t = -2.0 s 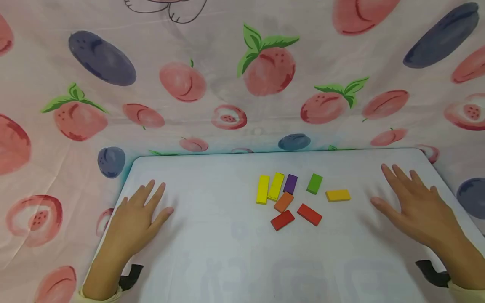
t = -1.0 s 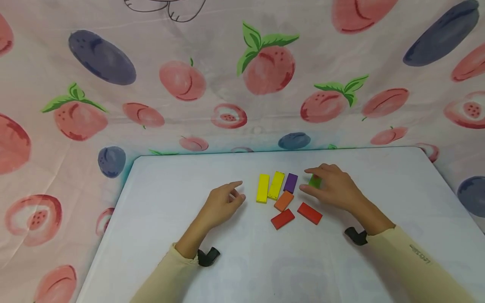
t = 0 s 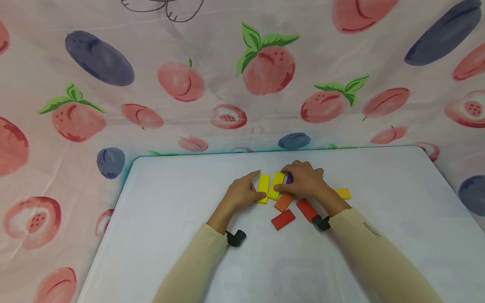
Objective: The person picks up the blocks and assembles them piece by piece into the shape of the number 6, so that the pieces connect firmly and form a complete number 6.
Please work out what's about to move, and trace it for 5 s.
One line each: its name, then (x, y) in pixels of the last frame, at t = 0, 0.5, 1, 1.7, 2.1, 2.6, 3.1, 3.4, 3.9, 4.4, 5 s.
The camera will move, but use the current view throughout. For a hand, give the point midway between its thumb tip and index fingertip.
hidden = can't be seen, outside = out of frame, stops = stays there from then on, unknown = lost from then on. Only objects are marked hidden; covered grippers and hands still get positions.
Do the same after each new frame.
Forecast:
long yellow block: (263, 189) (262, 189) (255, 192) (236, 200) (230, 203) (233, 205) (233, 205) (234, 205) (233, 201) stops
long yellow block: (277, 186) (276, 186) (275, 185) (261, 180) (249, 178) (245, 173) (243, 175) (243, 175) (243, 174) stops
left hand: (264, 183) (264, 185) (255, 183) (239, 189) (233, 192) stops
right hand: (280, 180) (281, 181) (278, 179) (262, 170) (253, 169) (249, 165) stops

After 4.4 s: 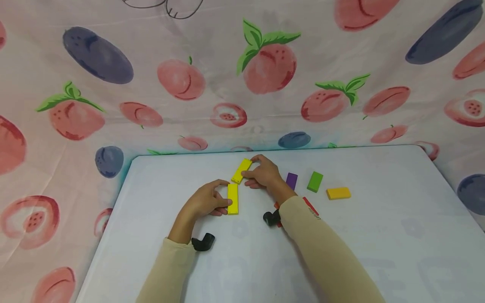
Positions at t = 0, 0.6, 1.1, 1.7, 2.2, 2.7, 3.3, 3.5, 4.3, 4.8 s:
right hand: (247, 166) (246, 165) (246, 166) (246, 165) (246, 165) (246, 165) (247, 164) (250, 164) (266, 181) (280, 198)

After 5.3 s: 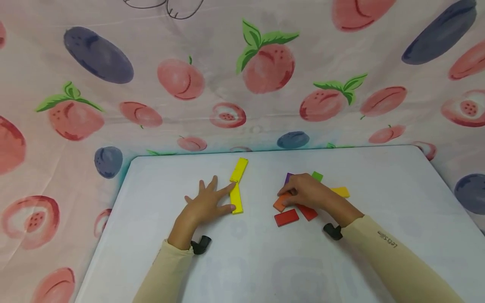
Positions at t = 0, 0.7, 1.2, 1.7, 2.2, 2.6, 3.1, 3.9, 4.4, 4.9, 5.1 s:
orange block: (283, 201) (283, 201) (283, 203) (285, 205) (271, 202) (265, 204) (257, 209) stops
right hand: (282, 200) (283, 202) (283, 203) (286, 204) (272, 201) (263, 200) (258, 203) stops

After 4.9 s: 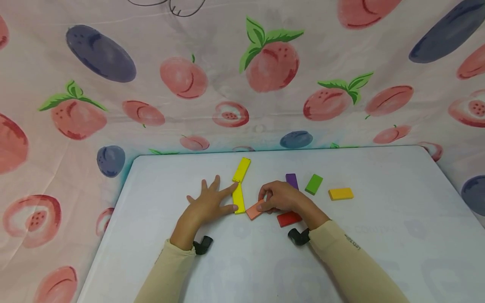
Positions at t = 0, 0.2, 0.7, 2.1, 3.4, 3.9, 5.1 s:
right hand: (259, 205) (259, 205) (261, 205) (261, 206) (284, 212) (289, 215) (288, 216)

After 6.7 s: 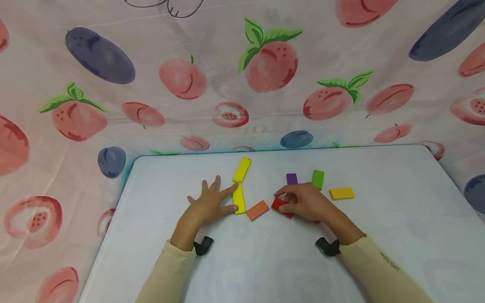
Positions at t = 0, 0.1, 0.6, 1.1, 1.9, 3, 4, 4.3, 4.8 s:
right hand: (279, 203) (279, 204) (278, 204) (278, 202) (277, 203) (276, 202) (279, 205) (279, 205) (293, 198)

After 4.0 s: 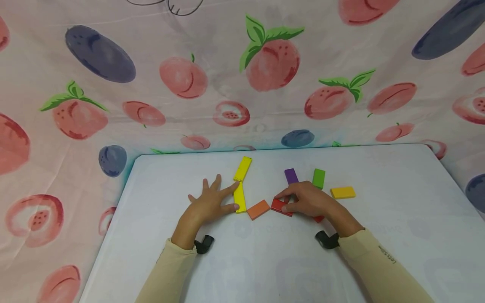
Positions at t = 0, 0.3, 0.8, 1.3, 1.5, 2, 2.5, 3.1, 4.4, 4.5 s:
red block: (318, 218) (318, 218) (318, 218) (314, 211) (314, 211) (316, 211) (311, 219) (303, 225) (298, 228) (298, 228)
right hand: (279, 204) (280, 205) (294, 198) (308, 206) (310, 207) (311, 208) (308, 213) (301, 219) (299, 224) (300, 224)

